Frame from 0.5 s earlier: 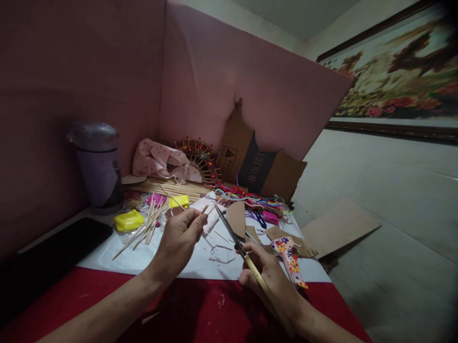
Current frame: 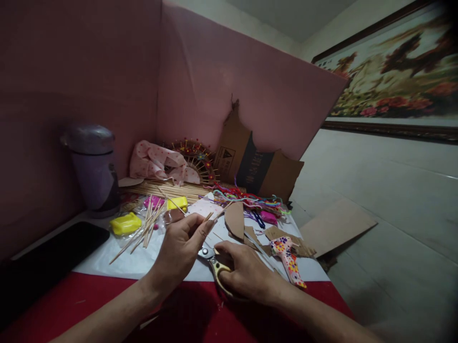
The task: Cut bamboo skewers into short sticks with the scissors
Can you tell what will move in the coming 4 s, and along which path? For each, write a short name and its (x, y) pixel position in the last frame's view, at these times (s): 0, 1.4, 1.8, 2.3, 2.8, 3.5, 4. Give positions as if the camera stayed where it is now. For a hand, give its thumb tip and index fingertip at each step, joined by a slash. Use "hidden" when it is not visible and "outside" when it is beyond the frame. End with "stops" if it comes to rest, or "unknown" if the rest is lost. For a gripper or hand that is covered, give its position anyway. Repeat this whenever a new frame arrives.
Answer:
short bamboo stick: (205, 220) (213, 253) (215, 251) (205, 239) (192, 238) (209, 238) (221, 227)
bamboo skewer piece: (213, 220) (220, 236) (220, 238) (209, 247) (200, 235) (205, 234) (203, 230)
left hand: (213, 222)/(207, 238) (217, 242)/(209, 253) (216, 241)/(208, 253) (227, 237)/(214, 251) (214, 217)/(205, 233) (213, 221)/(217, 222) (216, 216)/(220, 217)
right hand: (227, 270)/(217, 257) (232, 237)/(233, 241) (228, 242)/(232, 256) (234, 233)/(240, 248) (230, 225)/(230, 238) (220, 241)/(219, 245) (222, 241)/(224, 252)

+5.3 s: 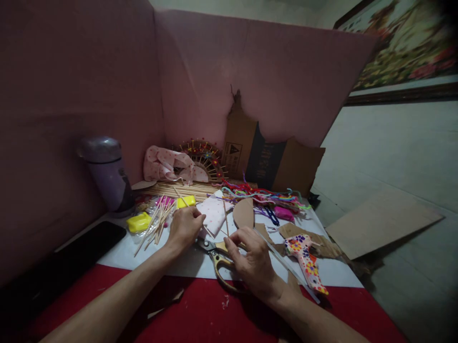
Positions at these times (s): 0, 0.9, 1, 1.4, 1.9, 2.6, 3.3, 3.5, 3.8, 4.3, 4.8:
long bamboo skewer: (187, 205) (203, 189) (204, 187) (206, 202) (211, 193) (190, 168) (191, 155) (201, 150) (190, 149) (185, 163) (195, 201)
short bamboo stick: (227, 223) (220, 233) (221, 233) (220, 233) (220, 235) (210, 223) (214, 225) (215, 226) (214, 225) (211, 227) (210, 232)
left hand: (204, 216)/(204, 221) (217, 221)/(211, 226) (218, 223)/(212, 230) (220, 224)/(214, 232) (225, 231)/(219, 232) (215, 222)/(212, 223) (216, 231)/(216, 233) (218, 232)/(218, 234) (218, 231)/(217, 232) (214, 222)/(210, 225) (213, 218)/(204, 224)
right hand: (229, 238)/(231, 249) (223, 243)/(225, 257) (222, 245)/(225, 258) (219, 246)/(221, 260) (219, 247)/(219, 259) (223, 240)/(216, 242) (223, 244)/(216, 237) (223, 246)/(215, 238) (224, 243)/(215, 235) (223, 244)/(216, 235) (218, 247)/(211, 256)

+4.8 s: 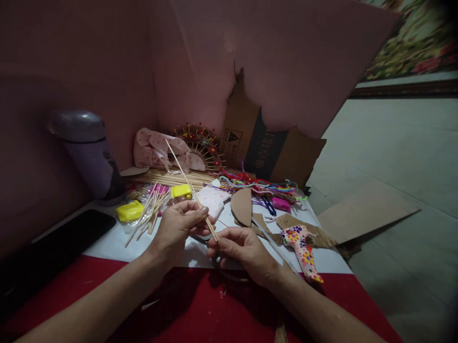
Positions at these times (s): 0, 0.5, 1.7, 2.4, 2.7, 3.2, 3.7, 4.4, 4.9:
gold-handled scissors: (212, 248) (212, 248) (212, 248) (212, 248) (212, 248) (212, 248) (222, 240) (245, 228) (237, 227)
long bamboo skewer: (192, 190) (196, 195) (193, 191) (196, 177) (192, 171) (193, 162) (208, 164) (229, 175) (230, 179)
short bamboo stick: (208, 223) (209, 225) (207, 223) (206, 215) (201, 215) (187, 216) (190, 191) (208, 205) (208, 207)
left hand: (212, 208)/(202, 215) (212, 210)/(204, 217) (212, 209)/(203, 216) (208, 202)/(212, 207) (203, 197)/(206, 209) (200, 193)/(195, 205) (202, 187)/(196, 200) (207, 207)/(204, 221) (208, 211)/(203, 223)
right hand: (218, 239)/(210, 247) (216, 244)/(212, 249) (217, 241)/(214, 251) (209, 244)/(211, 262) (203, 245)/(207, 263) (237, 235)/(230, 239) (249, 259)/(235, 237) (240, 247)/(237, 230) (237, 250)/(229, 228)

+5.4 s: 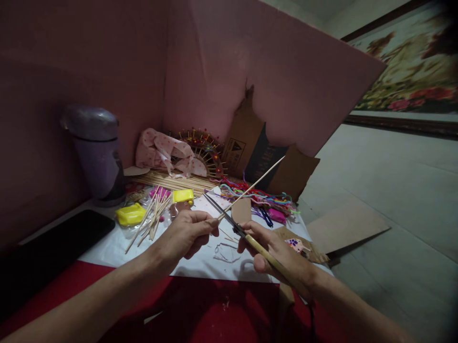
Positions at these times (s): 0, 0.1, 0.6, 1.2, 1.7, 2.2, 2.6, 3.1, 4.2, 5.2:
gold-handled scissors: (248, 239) (248, 240) (249, 239) (245, 239) (241, 241) (242, 247) (246, 248) (247, 251) (240, 250) (241, 249)
long bamboo skewer: (245, 192) (244, 191) (242, 189) (242, 194) (238, 197) (233, 193) (237, 193) (239, 198) (233, 197) (212, 172)
short bamboo stick: (220, 218) (218, 218) (217, 216) (217, 219) (215, 220) (211, 215) (212, 215) (206, 214) (205, 214) (188, 224)
left hand: (220, 220)/(215, 234) (219, 218)/(215, 233) (218, 215)/(214, 233) (218, 219)/(214, 235) (216, 223)/(214, 235) (213, 217)/(211, 231) (216, 218)/(211, 235) (211, 216)/(202, 232) (207, 215)/(197, 233) (194, 199)/(187, 214)
right hand: (246, 265)/(236, 236) (246, 269)/(235, 237) (252, 265)/(237, 232) (251, 261)/(233, 234) (231, 261)/(232, 247) (229, 262)/(235, 256) (234, 263)/(238, 257) (238, 267)/(240, 261) (224, 264)/(234, 258) (228, 265)/(236, 247)

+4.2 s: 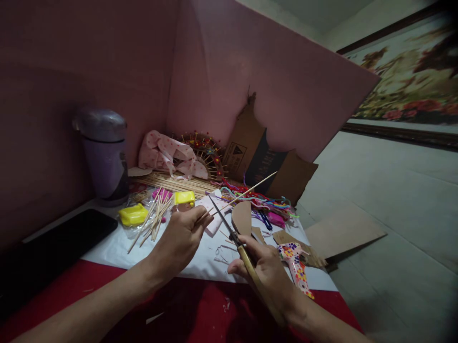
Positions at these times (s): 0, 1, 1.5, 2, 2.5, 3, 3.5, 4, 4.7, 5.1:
gold-handled scissors: (242, 252) (242, 251) (214, 255) (217, 258) stops
long bamboo skewer: (236, 199) (216, 174) (246, 197) (253, 219) (246, 219) (242, 208) (223, 223) (195, 197) (207, 210) (206, 209)
short bamboo stick: (208, 214) (191, 224) (203, 218) (213, 234) (213, 232) (210, 236) (206, 240) (192, 207) (206, 215) (204, 219)
left hand: (211, 216)/(201, 233) (198, 200)/(191, 215) (214, 215)/(199, 233) (217, 227)/(207, 236) (216, 224)/(204, 235) (221, 217)/(213, 234) (222, 221)/(225, 231) (206, 198)/(200, 201) (213, 216)/(212, 223) (210, 220)/(211, 221)
right hand: (227, 264)/(236, 259) (230, 266)/(238, 249) (228, 254)/(226, 252) (235, 225)/(232, 220) (228, 225)/(230, 230) (245, 210)/(241, 216) (218, 261)/(210, 258) (240, 243)/(234, 239) (243, 245)/(238, 242) (242, 246)/(236, 244)

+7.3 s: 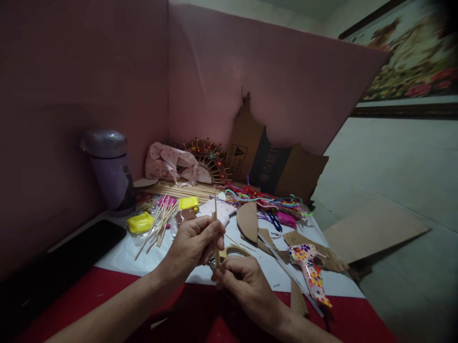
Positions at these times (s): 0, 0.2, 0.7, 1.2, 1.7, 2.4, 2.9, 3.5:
gold-handled scissors: (223, 257) (223, 257) (217, 264) (283, 263) (267, 267) (264, 266) stops
long bamboo skewer: (216, 232) (210, 222) (208, 231) (206, 246) (206, 264) stops
short bamboo stick: (215, 241) (208, 232) (204, 245) (200, 262) (198, 273) (194, 276) stops
left hand: (222, 221)/(225, 234) (215, 215)/(217, 225) (214, 218)/(217, 229) (216, 226)/(221, 242) (223, 247)/(224, 262) (221, 250)/(224, 264) (224, 254)/(225, 268) (223, 255)/(224, 267)
right hand: (216, 269)/(222, 293) (232, 253)/(231, 264) (235, 286)/(228, 268) (285, 285)/(273, 259) (264, 295)/(255, 265) (259, 292)/(253, 267) (263, 299)/(255, 277) (265, 306)/(249, 272)

